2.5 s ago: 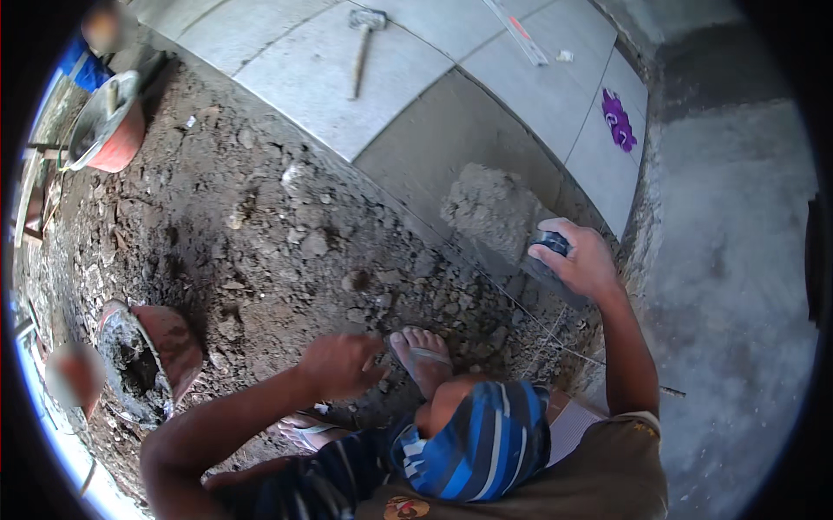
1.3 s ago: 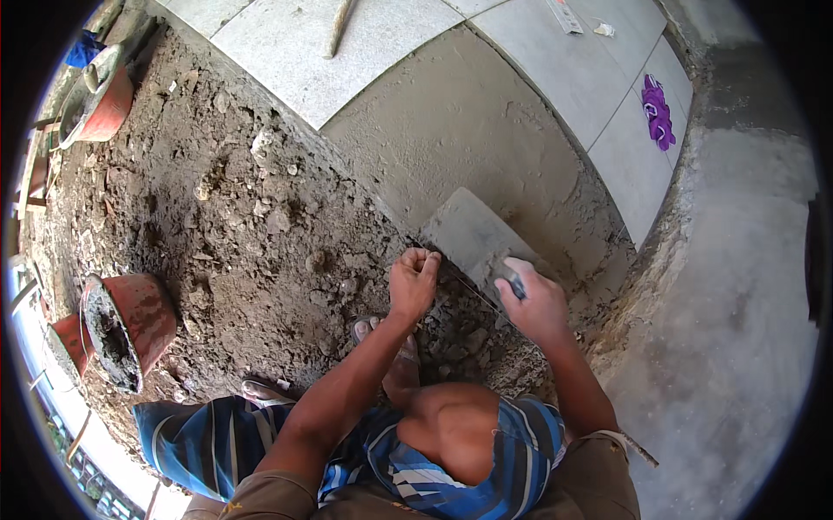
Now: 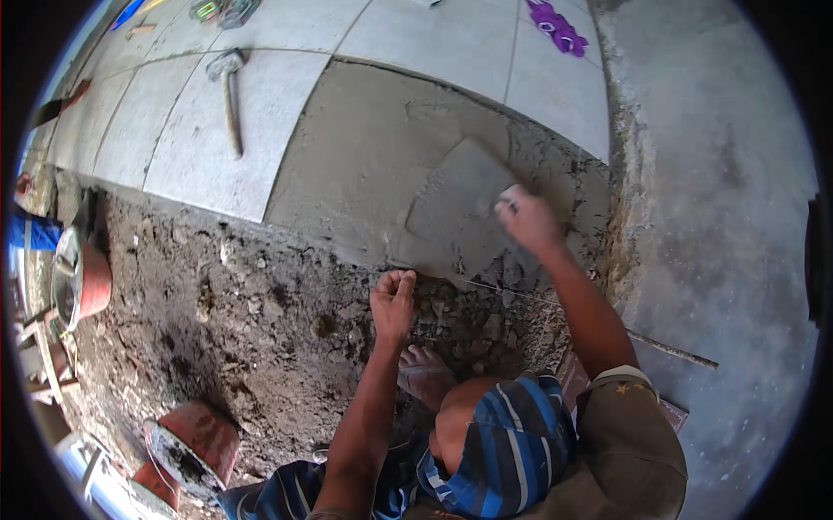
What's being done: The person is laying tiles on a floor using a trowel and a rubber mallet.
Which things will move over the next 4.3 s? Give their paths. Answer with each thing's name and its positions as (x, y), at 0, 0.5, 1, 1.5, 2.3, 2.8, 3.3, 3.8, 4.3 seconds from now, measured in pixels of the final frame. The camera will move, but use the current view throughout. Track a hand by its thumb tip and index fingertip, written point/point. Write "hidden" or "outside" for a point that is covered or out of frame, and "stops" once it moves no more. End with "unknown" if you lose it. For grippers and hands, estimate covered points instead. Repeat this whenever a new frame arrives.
rectangular steel trowel with dark handle: (495, 192) (417, 240) (434, 208) (456, 199) (389, 159) (357, 233) (350, 226) (352, 197) (373, 194)
left hand: (409, 272)/(410, 281) (333, 276)/(341, 278) (305, 285)/(312, 292) (292, 285)/(300, 292) (287, 300)/(295, 305) (285, 297)/(294, 305) (286, 304)/(293, 308) (284, 318)/(288, 324) (288, 316)/(292, 321)
right hand: (501, 206)/(507, 201) (434, 250)/(439, 240) (432, 200)/(439, 201) (456, 186)/(457, 190) (385, 150)/(390, 154) (354, 236)/(360, 225) (357, 239)/(364, 225) (357, 211)/(355, 198) (376, 202)/(374, 193)

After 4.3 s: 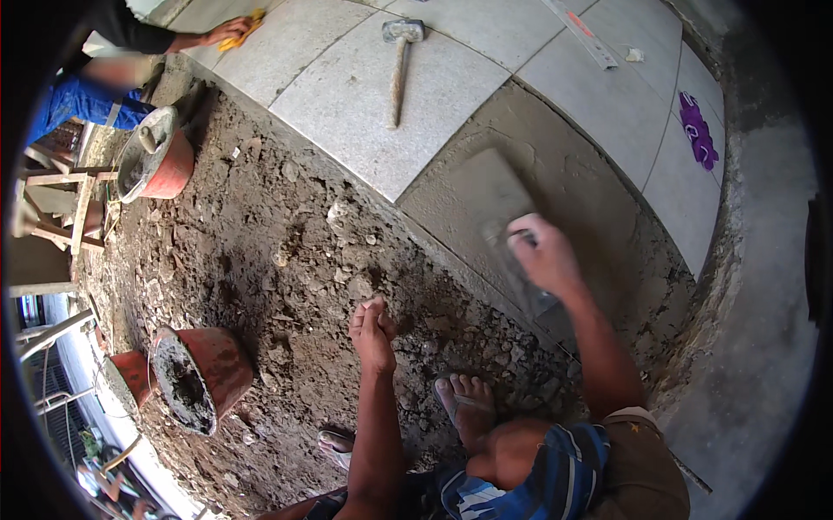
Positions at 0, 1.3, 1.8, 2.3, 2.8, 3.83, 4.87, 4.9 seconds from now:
rectangular steel trowel with dark handle: (513, 227) (544, 235) (480, 159) (605, 245) (574, 238) (558, 213) (487, 130) (490, 129)
left hand: (375, 301)/(378, 308) (384, 284)/(389, 291) (369, 290)/(371, 300) (389, 267)/(389, 282) (376, 271)/(376, 286) (376, 278)/(378, 290) (335, 292)/(342, 300) (334, 291)/(341, 298)
right hand: (514, 237)/(513, 227) (562, 240)/(552, 231) (465, 139)/(456, 137) (611, 231)/(601, 231) (592, 234)/(581, 232) (562, 199)/(557, 199) (458, 112)/(465, 107) (457, 118)/(465, 111)

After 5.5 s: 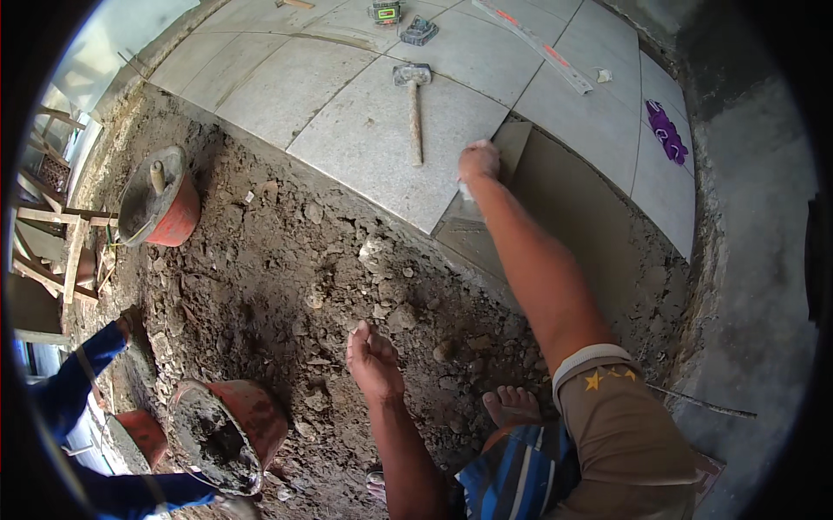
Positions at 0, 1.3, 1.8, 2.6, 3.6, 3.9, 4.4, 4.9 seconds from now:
rectangular steel trowel with dark handle: (492, 169) (485, 188) (498, 161) (508, 179) (530, 191) (619, 268) (519, 206) (577, 245)
left hand: (360, 325)/(367, 334) (413, 288)/(417, 291) (405, 286)/(411, 288) (414, 290)/(417, 300) (430, 295)/(432, 301) (433, 285)/(437, 289) (451, 300)/(449, 314) (424, 299)/(423, 309)
right hand: (464, 151)/(465, 151) (464, 171)/(459, 169) (467, 150)/(469, 145) (497, 160)/(493, 163) (518, 172)/(512, 177) (622, 255)/(617, 258) (512, 186)/(509, 186) (571, 235)/(564, 237)

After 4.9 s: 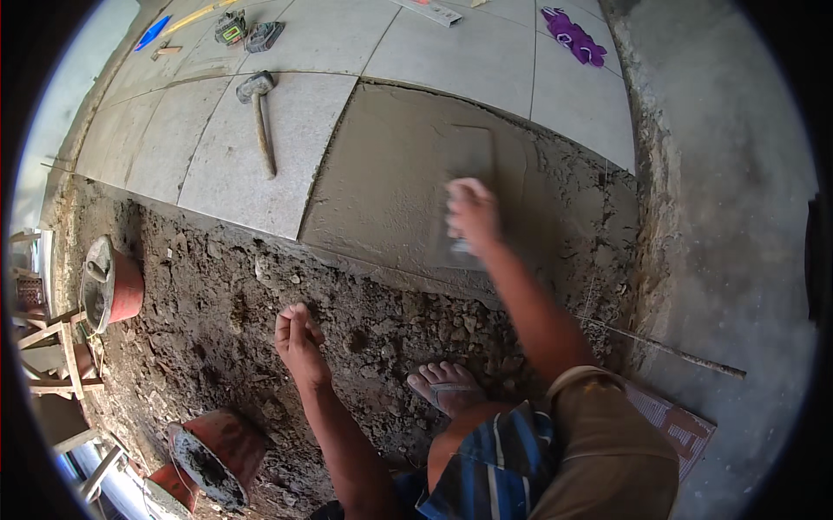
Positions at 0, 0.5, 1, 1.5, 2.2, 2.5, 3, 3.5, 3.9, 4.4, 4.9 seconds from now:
rectangular steel trowel with dark handle: (466, 195) (447, 170) (563, 210) (510, 212) (478, 237) (469, 260) (573, 194) (476, 217) (512, 197) (394, 231) (367, 234)
left hand: (298, 307)/(299, 316) (323, 292)/(325, 312) (275, 451)/(263, 434) (279, 438)/(265, 419) (271, 454)/(269, 455) (270, 445)/(262, 430) (268, 448)/(256, 428) (266, 427)/(260, 418) (268, 446)/(250, 429) (290, 477)/(257, 452) (294, 475)/(261, 446)
right hand: (454, 186)/(449, 190) (435, 161)/(430, 167) (562, 199)/(555, 202) (513, 210)/(507, 214) (493, 245)/(499, 226) (486, 271)/(493, 251) (573, 191)/(587, 186) (485, 232)/(496, 217) (527, 204)/(537, 189) (402, 241)/(406, 219) (378, 242)/(387, 223)

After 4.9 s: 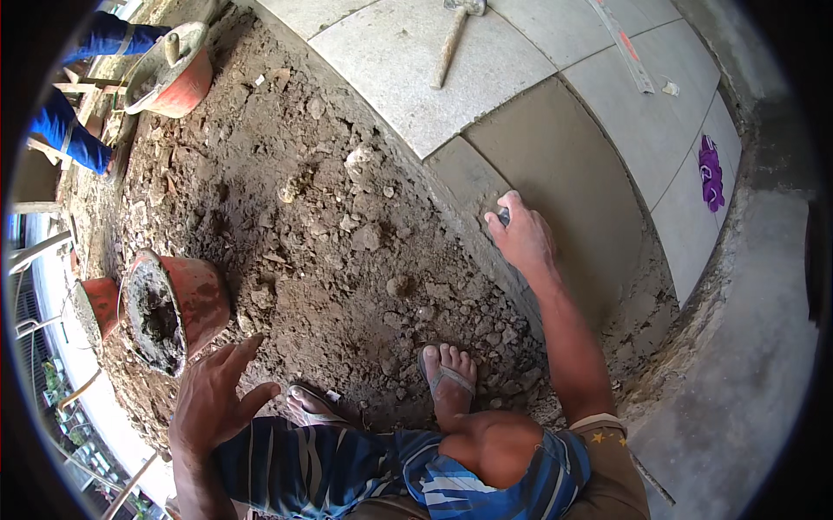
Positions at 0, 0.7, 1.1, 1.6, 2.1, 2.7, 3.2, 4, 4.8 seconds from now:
rectangular steel trowel with dark handle: (484, 201) (493, 202) (489, 217) (512, 250) (566, 276) (515, 175) (513, 144) (608, 286) (541, 178)
left hand: (278, 393)/(254, 340) (289, 391)/(264, 335) (289, 388)/(264, 333) (288, 392)/(266, 333) (292, 389)/(272, 330) (291, 381)/(269, 327) (277, 377)/(271, 326) (291, 391)/(290, 337) (284, 387)/(278, 333)
right hand: (491, 216)/(505, 205) (503, 213)/(518, 203) (500, 233)/(515, 224) (518, 268)/(531, 260) (570, 293)/(578, 289) (512, 162)/(510, 153) (508, 123)/(506, 117) (608, 283)/(604, 277) (519, 164)/(512, 156)

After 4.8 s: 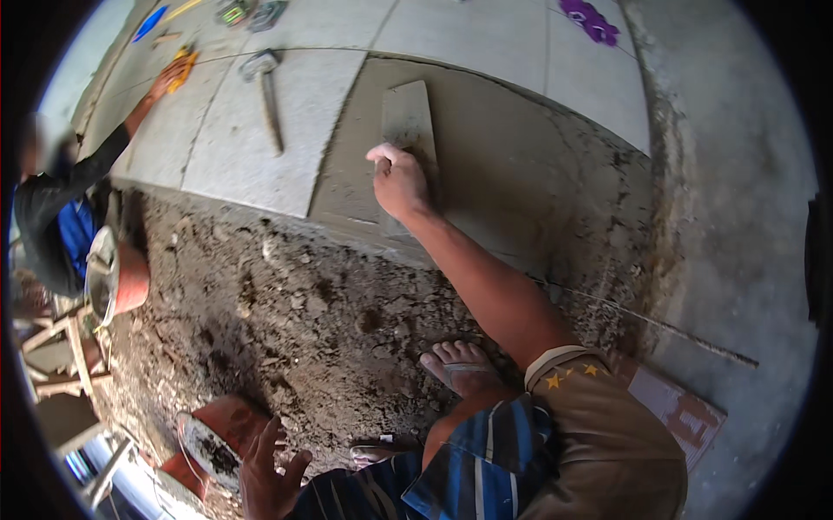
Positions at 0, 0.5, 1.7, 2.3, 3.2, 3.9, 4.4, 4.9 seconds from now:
rectangular steel trowel with dark handle: (409, 153) (544, 194) (458, 222) (572, 206) (558, 188) (470, 142) (397, 130) (438, 96)
left hand: (306, 456)/(279, 419) (296, 452)/(270, 413) (305, 447)/(281, 413) (304, 446)/(282, 415) (299, 443)/(272, 409) (300, 444)/(272, 407) (293, 463)/(261, 429) (291, 477)/(263, 448)
right hand: (380, 159)/(371, 157) (533, 189)/(525, 185) (470, 234)/(475, 212) (579, 198)/(576, 205) (561, 179)/(568, 177) (467, 126)/(473, 135) (401, 127)/(410, 123) (432, 99)/(433, 91)

